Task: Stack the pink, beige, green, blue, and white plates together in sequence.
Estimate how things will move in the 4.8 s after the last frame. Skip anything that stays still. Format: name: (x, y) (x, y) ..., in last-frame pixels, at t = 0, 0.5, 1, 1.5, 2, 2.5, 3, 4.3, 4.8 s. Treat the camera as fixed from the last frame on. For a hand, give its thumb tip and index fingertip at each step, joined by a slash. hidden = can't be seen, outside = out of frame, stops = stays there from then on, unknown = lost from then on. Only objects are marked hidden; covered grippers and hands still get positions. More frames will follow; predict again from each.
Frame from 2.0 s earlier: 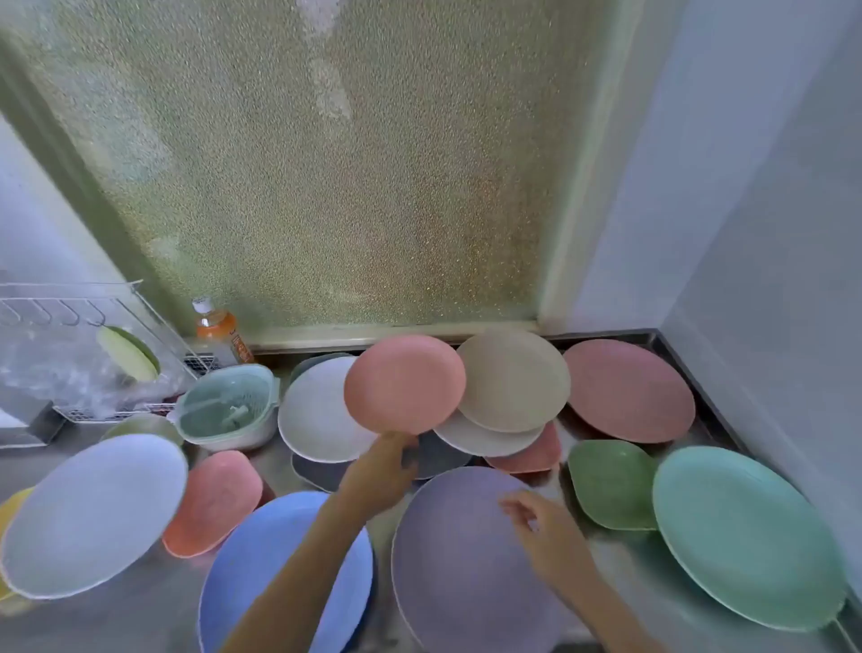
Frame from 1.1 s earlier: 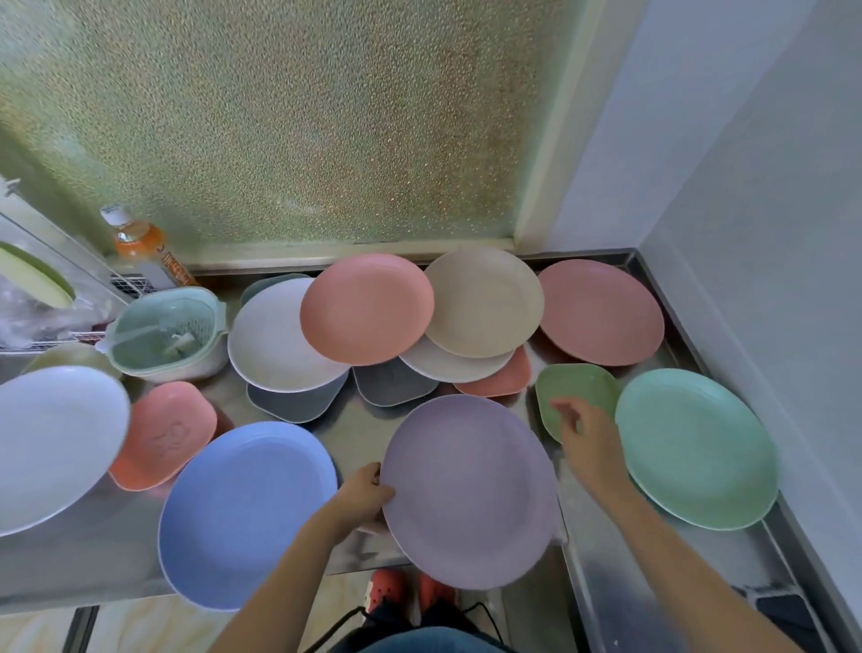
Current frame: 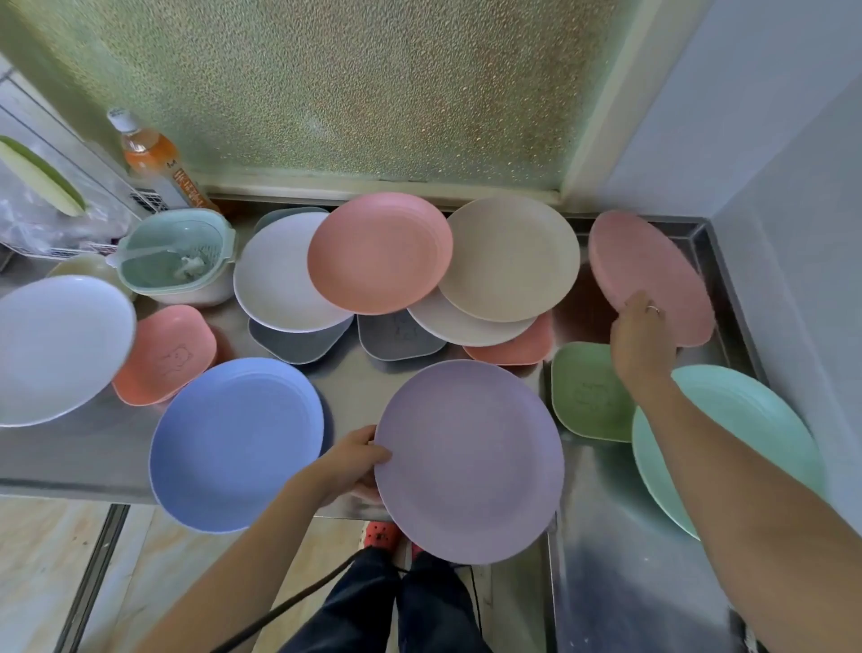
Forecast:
large purple round plate: (469, 460) (452, 478) hidden hidden hidden hidden hidden hidden hidden
large pink round plate: (651, 277) (553, 393) (449, 458) (437, 457) (418, 455) (414, 459) (422, 475) (427, 466) (421, 471)
medium pink round plate: (380, 252) (380, 252) (380, 252) (380, 252) (380, 252) (373, 274) (419, 422) (426, 448) (426, 448)
beige round plate: (509, 257) (509, 257) (509, 257) (509, 257) (509, 257) (509, 257) (509, 257) (500, 269) (434, 417)
left hand: (389, 452)/(400, 436) (407, 421)/(422, 446) (386, 455)/(386, 474) (366, 441)/(375, 450) (342, 442)/(351, 458) (334, 455)/(343, 465) (335, 449)/(351, 453) (347, 450)/(349, 434) (349, 452)/(348, 436)
right hand: (633, 318)/(635, 312) (531, 484)/(533, 495) (452, 558)/(441, 550) (421, 546)/(431, 532) (424, 337)/(400, 293) (412, 314)/(409, 323) (477, 515)/(464, 509) (511, 329)/(504, 315) (501, 519)/(484, 493)

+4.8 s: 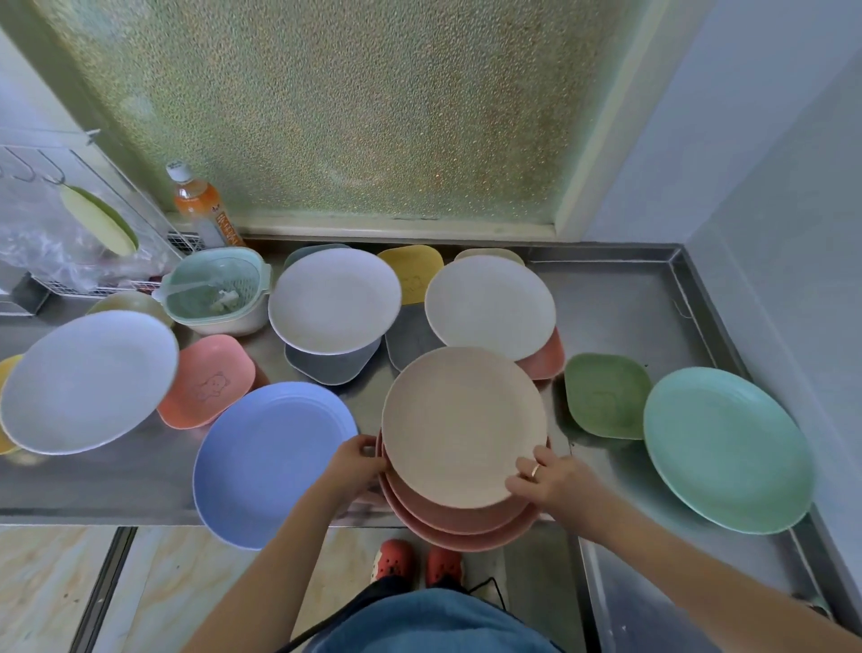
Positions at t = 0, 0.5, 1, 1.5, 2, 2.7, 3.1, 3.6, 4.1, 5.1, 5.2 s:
beige round plate: (465, 425) (463, 453) (468, 447) (470, 449) (473, 452) (473, 447) (472, 452) (472, 452) (472, 452) hidden hidden
green round plate: (729, 450) (729, 450) (729, 450) (729, 450) (729, 450) (729, 450) (729, 450) (715, 431) (479, 425) (473, 449) (473, 448)
left hand: (391, 460)/(387, 447) (384, 448)/(390, 442) (389, 443)/(397, 439) (391, 433)/(398, 435) (383, 427)/(398, 434) (380, 423)/(387, 425) (385, 422)/(385, 422) (389, 423)/(387, 427) (388, 427)/(391, 429) (386, 432)/(385, 443) (386, 433)/(385, 439)
right hand: (535, 516)/(520, 489) (537, 530)/(525, 515) (542, 518)/(533, 507) (531, 532)/(524, 516) (536, 543)/(510, 520) (507, 523)/(498, 515) (620, 470)/(624, 426) (655, 451)/(643, 455) (510, 538)/(479, 499) (485, 498)/(471, 459) (489, 490)/(473, 454)

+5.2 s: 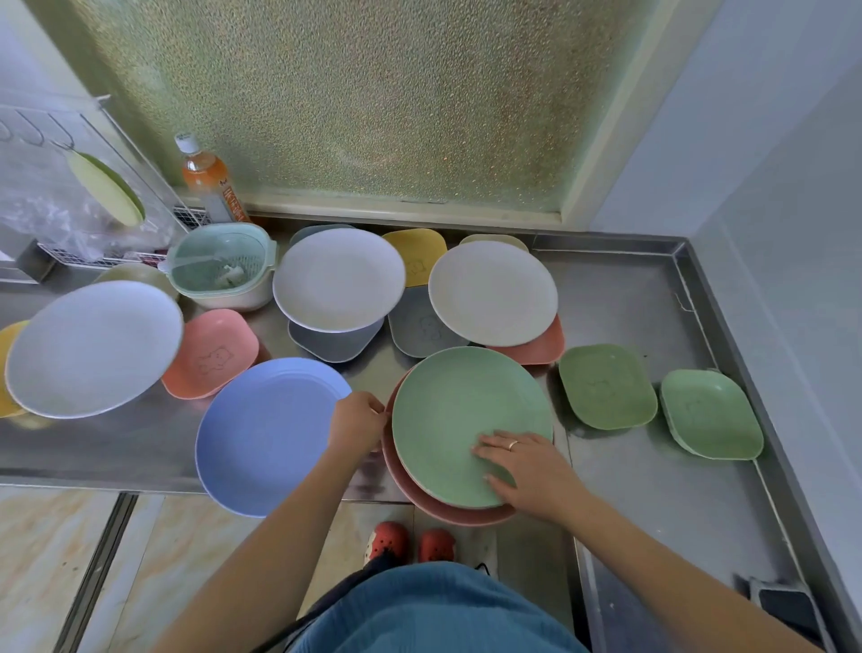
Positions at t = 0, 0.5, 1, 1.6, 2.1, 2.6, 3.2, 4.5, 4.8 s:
large pink round plate: (466, 444) (466, 444) (466, 444) (466, 444) (466, 444) (468, 446) (365, 449) (340, 447) (340, 447)
blue round plate: (275, 436) (275, 436) (280, 424) (396, 359) (467, 425) (473, 427) (363, 428) (311, 421) (311, 421)
white round plate: (94, 349) (94, 349) (94, 349) (94, 349) (94, 349) (94, 349) (94, 349) (93, 336) (81, 336)
left hand: (387, 410)/(385, 417) (373, 406)/(370, 403) (351, 468)/(351, 435) (372, 396)/(369, 405) (398, 399)/(406, 394) (404, 421)/(410, 380) (296, 432)/(294, 402) (116, 424)/(145, 377) (101, 384)/(141, 362)
right hand: (487, 468)/(472, 433) (490, 431)/(494, 402) (433, 433)/(401, 402) (456, 402)/(456, 400) (522, 494)/(515, 485) (525, 444)/(547, 412) (424, 433)/(436, 394) (229, 388)/(218, 365) (198, 317)/(211, 304)

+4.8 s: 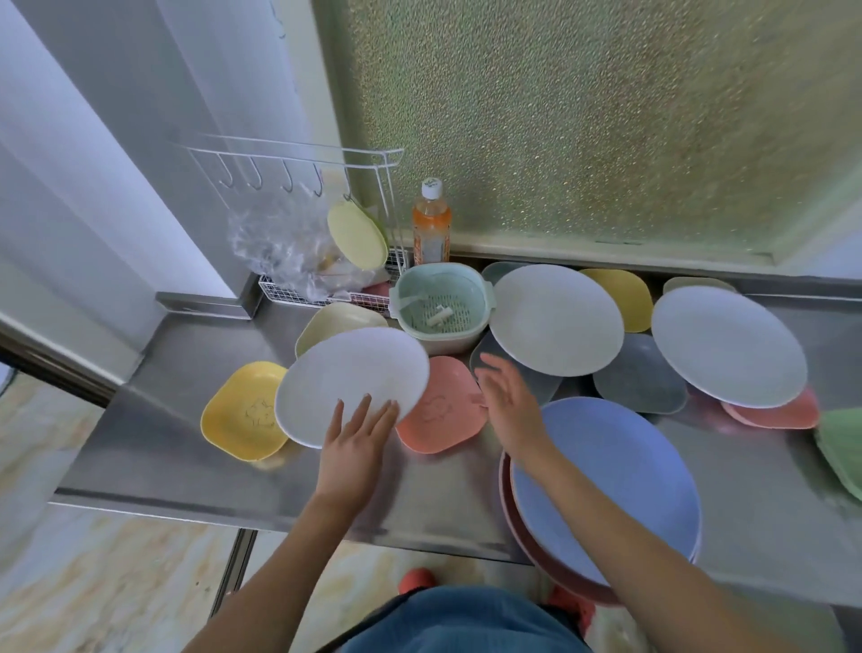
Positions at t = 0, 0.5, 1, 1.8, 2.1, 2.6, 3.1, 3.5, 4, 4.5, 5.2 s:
white round plate: (352, 385) (462, 407) (624, 481) (607, 492) (607, 492) (607, 492) (607, 492) hidden hidden hidden hidden
white round plate: (729, 345) (729, 345) (729, 345) (729, 345) (730, 345) (751, 346) (667, 394) (622, 489) stops
white round plate: (556, 319) (556, 319) (556, 319) (556, 319) (556, 319) (556, 319) (556, 319) (556, 319) (556, 319) (555, 319) (625, 376)
left hand: (364, 434)/(389, 411) (451, 474)/(475, 449) (541, 434)/(534, 396) (540, 458)/(531, 411) (538, 459)/(529, 410) (538, 456)/(531, 410) (533, 416)/(542, 419) (545, 458)/(527, 426) (518, 462)/(513, 422) stops
right hand: (476, 372)/(474, 356) (533, 398)/(537, 371) (705, 469)/(694, 438) (697, 455)/(696, 422) (717, 399)/(734, 370) (761, 388)/(794, 382) (749, 447)/(752, 396) (708, 485)/(687, 437) (683, 436)/(676, 405) (604, 357)/(594, 366) (708, 389)/(691, 371)

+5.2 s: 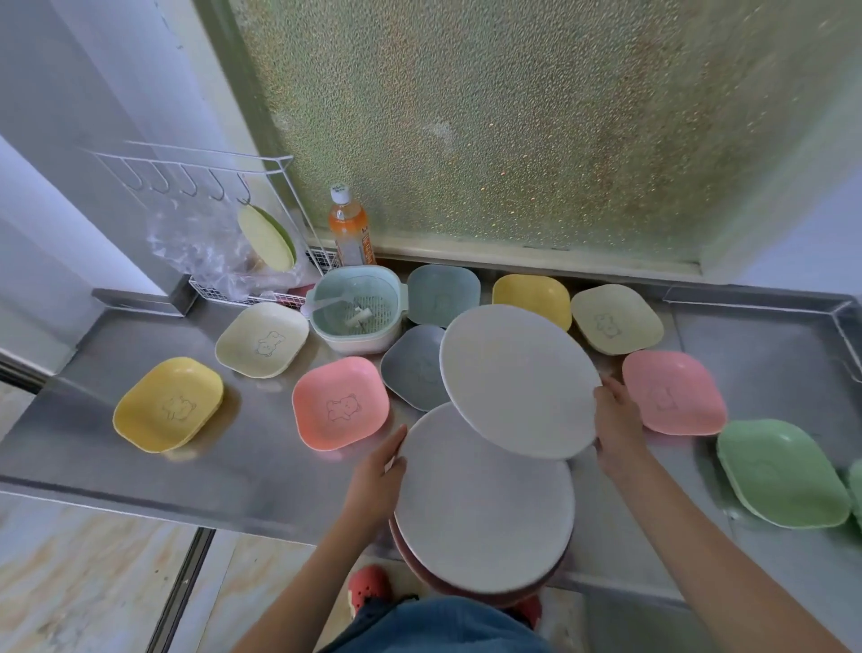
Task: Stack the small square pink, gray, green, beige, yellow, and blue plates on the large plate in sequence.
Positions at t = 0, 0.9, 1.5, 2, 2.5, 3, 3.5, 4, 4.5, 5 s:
white round plate: (520, 381) (481, 492) stops
small pink square plate: (341, 403) (341, 403) (338, 403) (441, 390) (479, 478) (497, 498) (490, 479) (488, 493) hidden hidden
small gray square plate: (544, 378) (544, 378) (544, 378) (544, 378) (544, 378) (544, 378) (553, 384) (495, 419) (489, 478) (489, 475)
left hand: (399, 459)/(407, 426) (404, 452)/(413, 431) (327, 455)/(331, 448) (416, 443)/(405, 430) (442, 457)/(429, 458) (442, 463)/(423, 508) (439, 452)/(421, 502) (437, 446)/(421, 494) (419, 439)/(426, 475) (421, 466)/(412, 451)
right hand: (593, 396)/(582, 378) (560, 454)/(552, 424) (550, 455)/(553, 423) (488, 408)/(491, 383) (524, 447)/(513, 427) (587, 416)/(580, 388) (572, 432)/(574, 442) (541, 477)/(529, 467) (524, 545)/(514, 530) (541, 501)/(558, 473)

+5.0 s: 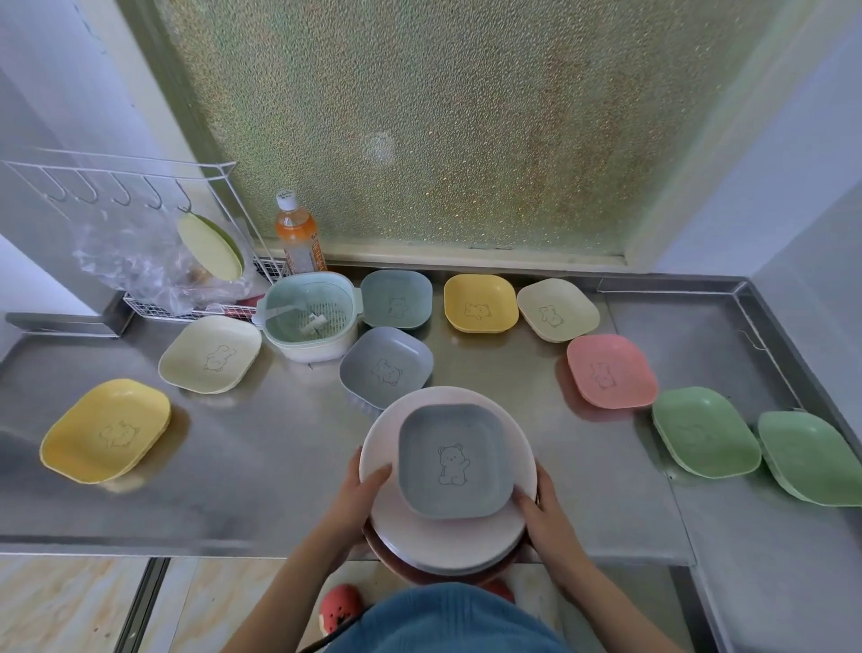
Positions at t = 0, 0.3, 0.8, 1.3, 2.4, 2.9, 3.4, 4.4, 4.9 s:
large pink round plate: (447, 504) (475, 491) (504, 436) stops
white round plate: (448, 478) (478, 461) (507, 408) stops
small gray square plate: (455, 460) (485, 443) (514, 390) (517, 387) hidden hidden hidden hidden hidden
small pink square plate: (612, 372) (612, 372) (612, 372) (612, 370) (506, 384) (506, 382) (506, 382) hidden hidden
small green square plate: (706, 432) (706, 432) (706, 432) (706, 432) (706, 432) (708, 429) (654, 363) (512, 380) (512, 380)
left hand: (388, 461)/(379, 448) (415, 454)/(410, 426) (452, 403)/(437, 381) (472, 386)/(453, 392) (460, 379)/(463, 378) (458, 381)/(458, 362) (463, 375)/(462, 365) (443, 366)/(445, 367) (432, 381)/(437, 387)
right hand: (505, 479)/(519, 452) (535, 463)/(539, 438) (558, 402)/(562, 379) (616, 417)/(610, 393) (503, 421)/(490, 412) (669, 449)/(685, 434) (653, 418)/(643, 405) (575, 416)/(566, 392) (717, 454)/(749, 434)

